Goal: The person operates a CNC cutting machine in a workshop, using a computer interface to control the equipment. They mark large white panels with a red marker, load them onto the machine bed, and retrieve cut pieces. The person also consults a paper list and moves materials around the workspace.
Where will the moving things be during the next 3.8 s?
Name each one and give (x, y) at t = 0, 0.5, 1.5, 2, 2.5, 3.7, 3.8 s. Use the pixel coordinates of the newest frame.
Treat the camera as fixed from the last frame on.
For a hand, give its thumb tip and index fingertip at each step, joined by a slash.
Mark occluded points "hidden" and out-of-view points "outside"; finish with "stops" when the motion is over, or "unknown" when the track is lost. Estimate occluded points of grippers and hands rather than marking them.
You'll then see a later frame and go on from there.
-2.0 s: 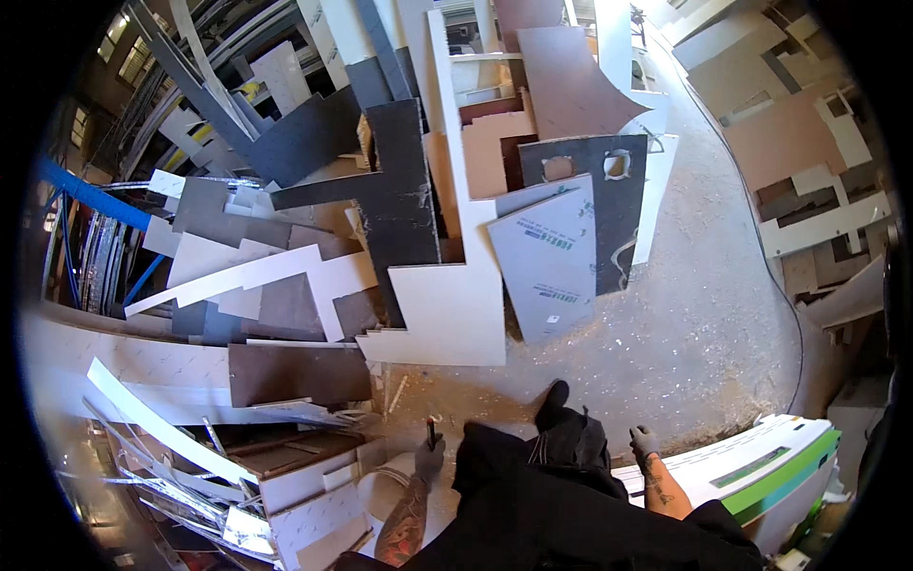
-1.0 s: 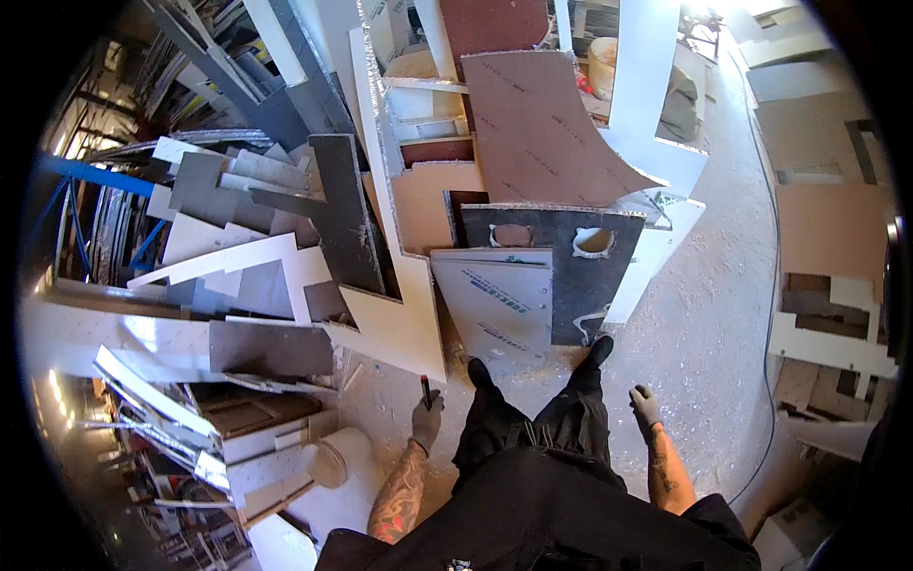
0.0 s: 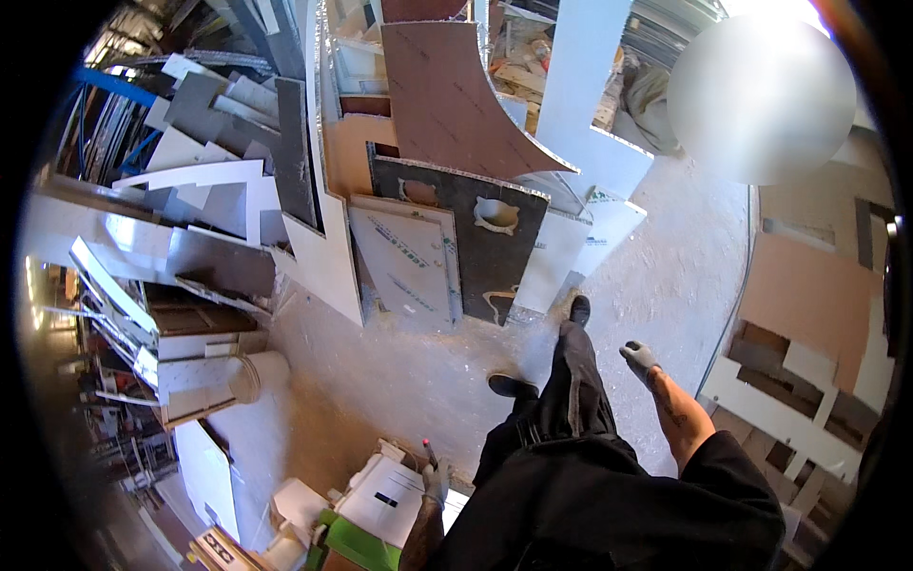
black marker with red cap: (431, 454) (517, 455) (557, 447) (566, 457) (569, 459) (581, 397) (588, 392)
white panel with printed protective film: (556, 194) (556, 194) (561, 202) (559, 201) (572, 198) (745, 321) (754, 328)
left hand: (446, 458)/(449, 462) (534, 453)/(532, 453) (573, 443)/(564, 442) (582, 454)/(573, 453) (586, 456)/(578, 454) (601, 400)/(601, 388) (606, 391)/(610, 382)
right hand: (620, 347)/(622, 345) (581, 242)/(589, 223) (575, 207)/(565, 203) (564, 198)/(564, 197) (595, 218)/(590, 211) (813, 303)/(804, 295) (811, 308)/(802, 299)

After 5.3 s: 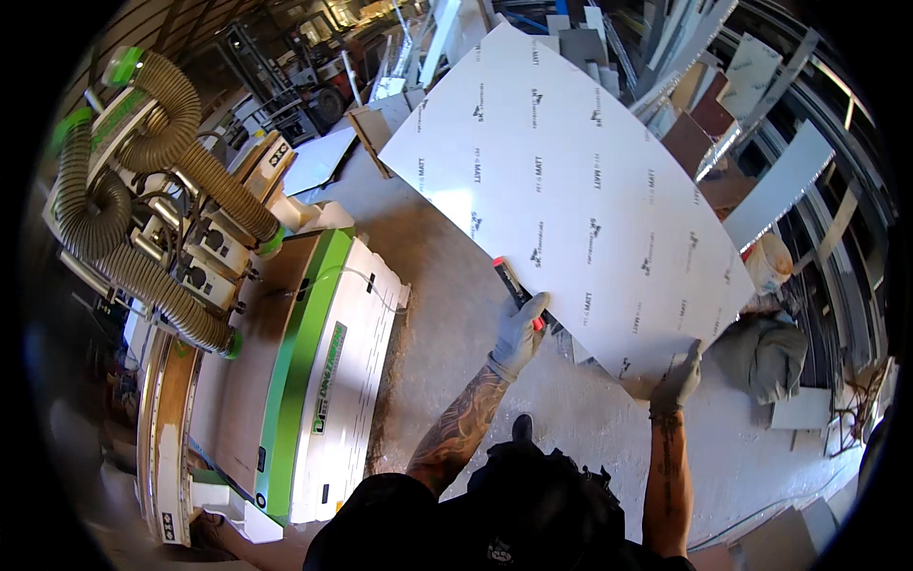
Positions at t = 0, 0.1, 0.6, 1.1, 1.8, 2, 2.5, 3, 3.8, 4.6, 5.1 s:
black marker with red cap: (516, 291) (496, 277) (441, 260) (458, 278) (533, 288) (593, 354) (489, 173) (577, 224) (427, 236) (419, 265) (406, 272)
white panel with printed protective film: (568, 207) (569, 196) (574, 207) (585, 216) (630, 288) (645, 283) (650, 281) (649, 275) (649, 271) (641, 277) (650, 302)
left hand: (540, 293)/(542, 289) (522, 277)/(524, 273) (456, 256)/(465, 234) (464, 267)/(479, 244) (546, 299)/(541, 277) (602, 357)/(620, 328) (520, 194)/(510, 161) (581, 262)/(588, 221) (450, 247)/(456, 225) (448, 271)/(459, 249) (408, 259)/(435, 253)
right hand: (704, 343)/(688, 334) (712, 342)/(696, 331) (715, 363)/(701, 349) (724, 365)/(713, 355) (699, 401)/(696, 393) (703, 396)/(700, 388) (726, 439)/(718, 418) (729, 436)/(724, 411) (757, 436)/(757, 417) (739, 434)/(737, 418) (773, 414)/(757, 397)

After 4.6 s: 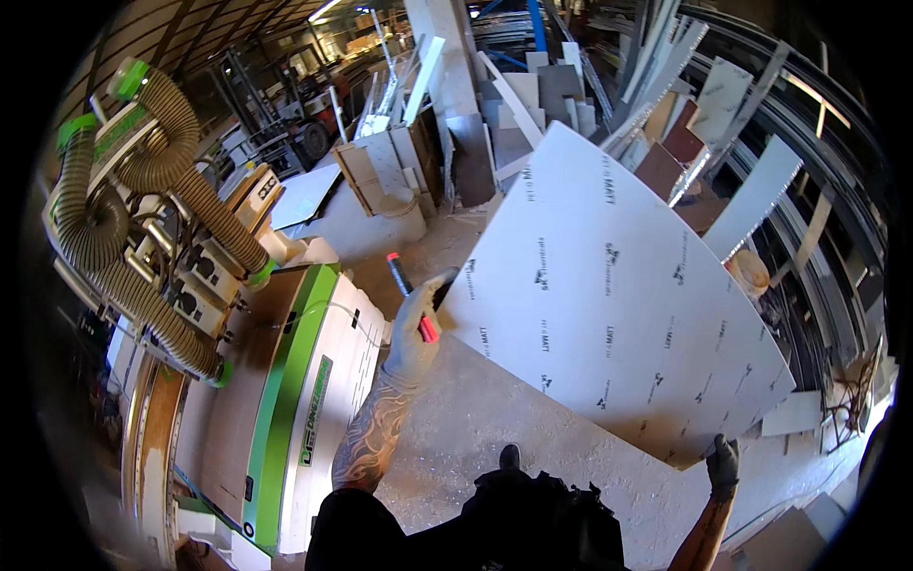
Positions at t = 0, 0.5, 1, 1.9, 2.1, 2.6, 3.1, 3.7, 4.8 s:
black marker with red cap: (411, 295) (395, 304) (407, 325) (403, 324) (403, 320) (440, 228) (445, 212) (407, 219) (318, 364)
white panel with printed protective film: (613, 300) (623, 322) (630, 336) (638, 372) (631, 346) (638, 306) (630, 297) (596, 283) (521, 289)
left hand: (437, 301)/(446, 280) (397, 292)/(422, 286) (396, 304)/(415, 305) (388, 310)/(413, 314) (398, 296)/(421, 305) (451, 216)/(468, 235) (453, 200)/(473, 216) (412, 205)/(429, 220) (313, 346)/(354, 330)
right hand: (723, 439)/(720, 424) (753, 414)/(736, 401) (770, 382)/(758, 350) (766, 385)/(760, 355) (760, 377)/(752, 362) (800, 337)/(788, 351) (792, 325)/(788, 344) (753, 279)/(755, 299) (591, 199)/(602, 207)

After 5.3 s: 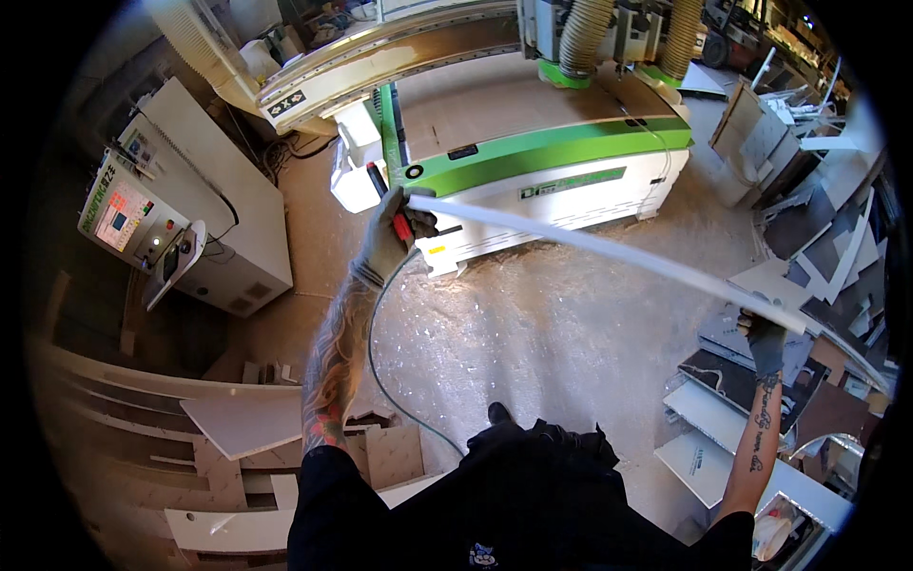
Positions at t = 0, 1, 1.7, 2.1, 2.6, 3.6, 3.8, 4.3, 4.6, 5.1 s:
black marker with red cap: (389, 201) (358, 247) (373, 214) (393, 188) (406, 182) stops
white panel with printed protective film: (611, 254) (464, 185) (445, 140) (449, 125) (447, 120) (442, 126) (445, 125) (451, 123) (453, 125) (450, 130)
left hand: (398, 193)/(426, 200) (370, 258)/(373, 254) (383, 221)/(387, 217) (397, 192)/(400, 189) (405, 184)/(406, 183) (407, 189)/(403, 178) stops
right hand: (765, 305)/(749, 298) (612, 197)/(609, 197) (552, 139)/(556, 143) (550, 131)/(564, 132) (542, 123)/(556, 122) (550, 146)/(561, 138) (560, 158)/(559, 142) (556, 150)/(553, 134) (552, 146)/(549, 133) (559, 155)/(553, 136)

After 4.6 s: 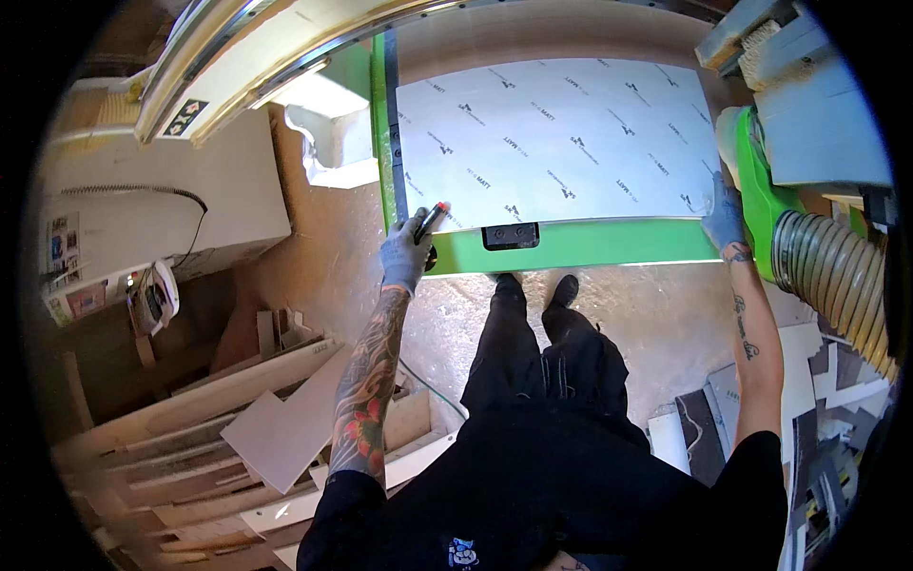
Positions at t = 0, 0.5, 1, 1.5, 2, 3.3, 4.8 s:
black marker with red cap: (429, 223) (436, 218) (456, 215) (458, 213) (433, 217) (337, 418) (273, 315)
white panel with printed protective film: (556, 141) (551, 143) (529, 141) (527, 139) (540, 139) (509, 126) (509, 126)
left hand: (428, 236)/(422, 211) (431, 234)/(427, 213) (450, 239)/(442, 212) (449, 237)/(444, 212) (429, 235)/(425, 214) (341, 418)/(350, 421) (275, 327)/(278, 326)
right hand: (715, 206)/(719, 173) (713, 211)/(720, 174) (721, 215)/(732, 177) (729, 217)/(738, 179) (710, 209)/(720, 175) (388, 274)/(392, 256) (406, 404)/(413, 406)

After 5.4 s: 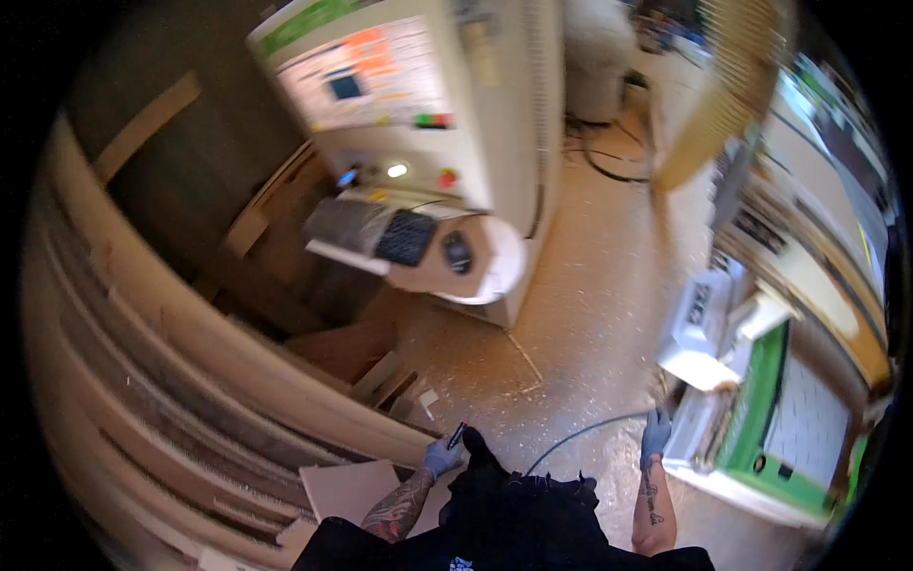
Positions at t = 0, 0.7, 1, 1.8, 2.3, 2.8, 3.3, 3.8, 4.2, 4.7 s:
black marker with red cap: (456, 435) (388, 420) (380, 435) (389, 421) stops
left hand: (460, 449)/(455, 448) (397, 429)/(398, 435) (392, 440)/(393, 447) (398, 427)/(398, 436) stops
right hand: (649, 412)/(649, 410) (447, 262)/(448, 239) (446, 261)/(442, 239) (452, 262)/(451, 240) (450, 264)/(446, 243) (451, 268)/(449, 246) stops

